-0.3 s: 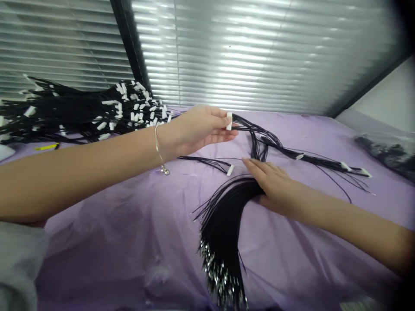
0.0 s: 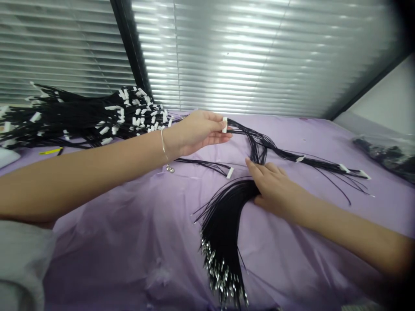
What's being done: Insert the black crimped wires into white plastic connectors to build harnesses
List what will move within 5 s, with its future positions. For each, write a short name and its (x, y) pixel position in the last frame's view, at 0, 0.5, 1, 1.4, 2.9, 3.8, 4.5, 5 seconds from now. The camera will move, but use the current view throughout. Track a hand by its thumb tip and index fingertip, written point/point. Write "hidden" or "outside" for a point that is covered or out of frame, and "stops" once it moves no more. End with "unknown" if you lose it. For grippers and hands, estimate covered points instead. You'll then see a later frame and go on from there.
black wire harness with white connectors: (261, 136) (258, 138) (256, 139) (256, 142) (266, 136) (244, 157) (240, 162) (235, 163)
bundle of black crimped wires with red band: (246, 188) (245, 190) (241, 195) (240, 204) hidden (224, 188) (255, 182) (255, 182)
left hand: (230, 125)/(228, 128) (227, 126)/(227, 129) (226, 127)/(224, 129) (225, 130)/(223, 131) (236, 120)/(234, 121) (205, 161)/(205, 160) (206, 175)/(209, 176) (205, 188)/(210, 188)
right hand: (261, 191)/(248, 162) (261, 192)/(250, 187) (254, 196)/(239, 189) (250, 199)/(239, 202) unknown

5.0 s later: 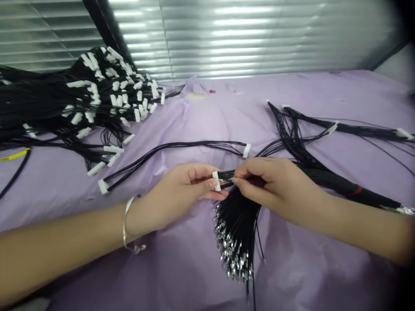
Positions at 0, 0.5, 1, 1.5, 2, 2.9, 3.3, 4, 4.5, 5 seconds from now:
black wire harness with white connectors: (271, 146) (278, 146) (278, 147) (278, 148) (279, 148) (282, 148) (284, 147) (281, 151) stops
right hand: (240, 182)/(240, 190) (244, 187)/(246, 193) (243, 185)/(242, 190) (242, 184)/(241, 190) (238, 185)/(238, 190) (228, 183)/(230, 191) (232, 185)/(233, 194) (241, 194)/(237, 201) (244, 181)/(246, 189) (245, 182)/(249, 191)

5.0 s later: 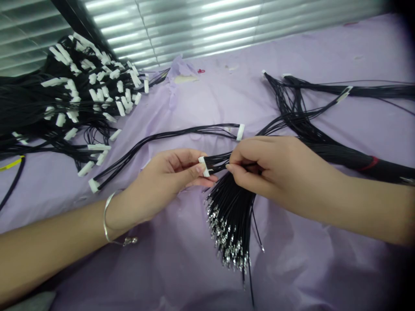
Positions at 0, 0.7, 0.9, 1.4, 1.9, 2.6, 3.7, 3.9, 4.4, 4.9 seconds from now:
left hand: (214, 167)/(217, 167) (213, 167)/(218, 167) (214, 168)/(219, 167) (215, 169)/(220, 169) (215, 170)/(220, 169) (214, 169)/(219, 168) (216, 170)/(222, 171) (217, 173)/(220, 172) (219, 181)/(219, 179) (217, 177)/(220, 175)
right hand: (236, 168)/(240, 176) (235, 169)/(237, 175) (235, 170)/(237, 177) (237, 168)/(239, 176) (236, 170)/(239, 178) (239, 170)/(240, 178) (218, 177)/(223, 182) (226, 177)/(227, 180) (231, 182)/(223, 178) (238, 195)/(219, 190)

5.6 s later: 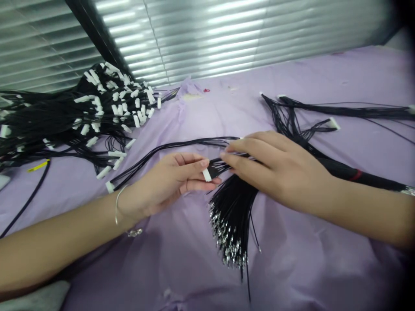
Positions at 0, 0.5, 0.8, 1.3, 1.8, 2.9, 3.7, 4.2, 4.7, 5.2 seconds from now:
black wire harness with white connectors: (295, 138) (269, 143) (272, 148) (275, 150) (272, 150) (276, 146) (275, 148) (274, 148) (278, 145) (275, 151)
left hand: (211, 162)/(212, 166) (204, 162)/(205, 153) (204, 165)/(207, 156) (212, 174)/(213, 167) (215, 179)/(220, 170) (214, 180)/(218, 175) (216, 179)/(221, 176) (216, 179)/(219, 174) stops
right hand: (239, 169)/(228, 164) (230, 178)/(230, 182) (233, 191)/(224, 188) (230, 195)/(231, 200) (227, 190)/(225, 198) (231, 176)/(234, 185) (228, 175)/(228, 180) (226, 181)/(227, 185) (225, 177)/(226, 182) (225, 176)/(227, 184)

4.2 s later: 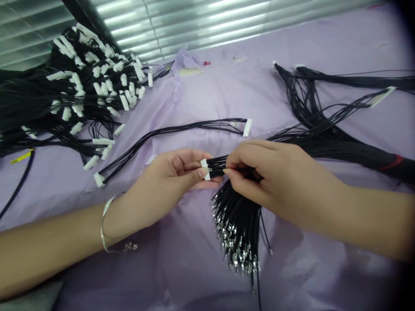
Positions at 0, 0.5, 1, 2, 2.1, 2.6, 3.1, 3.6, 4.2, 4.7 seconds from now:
black wire harness with white connectors: (296, 130) (302, 125) (296, 133) (301, 127) (297, 128) (300, 127) (296, 130) (306, 130) (313, 132) (311, 133)
left hand: (218, 169)/(222, 164) (219, 169)/(221, 163) (219, 170)/(220, 164) (216, 171)/(219, 163) (216, 170)/(219, 164) (216, 172)/(221, 166) (216, 173)/(221, 165) (219, 177)/(227, 166) (224, 191)/(228, 183) (221, 192)/(225, 182)
right hand: (230, 171)/(230, 176) (228, 167)/(230, 173) (229, 165)/(230, 174) (231, 171)/(233, 181) (230, 171)/(233, 181) (227, 169)/(229, 177) (225, 169)/(227, 177) (229, 168)/(227, 176) (230, 179)/(235, 188) (229, 180)/(233, 188)

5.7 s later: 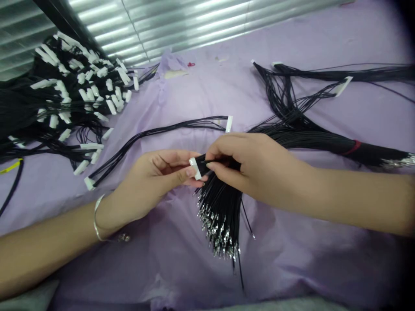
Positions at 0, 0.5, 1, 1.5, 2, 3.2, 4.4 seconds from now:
black wire harness with white connectors: (271, 124) (257, 124) (259, 123) (258, 125) (266, 119) (265, 119) (260, 125)
left hand: (199, 170)/(207, 160) (189, 148)/(192, 140) (187, 145)/(191, 136) (192, 158)/(196, 154) (195, 165)/(201, 158) (196, 168)/(200, 161) (196, 170)/(205, 163)
right hand: (214, 163)/(212, 166) (212, 172)/(213, 176) (214, 171)/(218, 174) (214, 166)/(214, 172) (218, 158)/(221, 168) (215, 162)/(220, 175) (209, 169)/(216, 177)

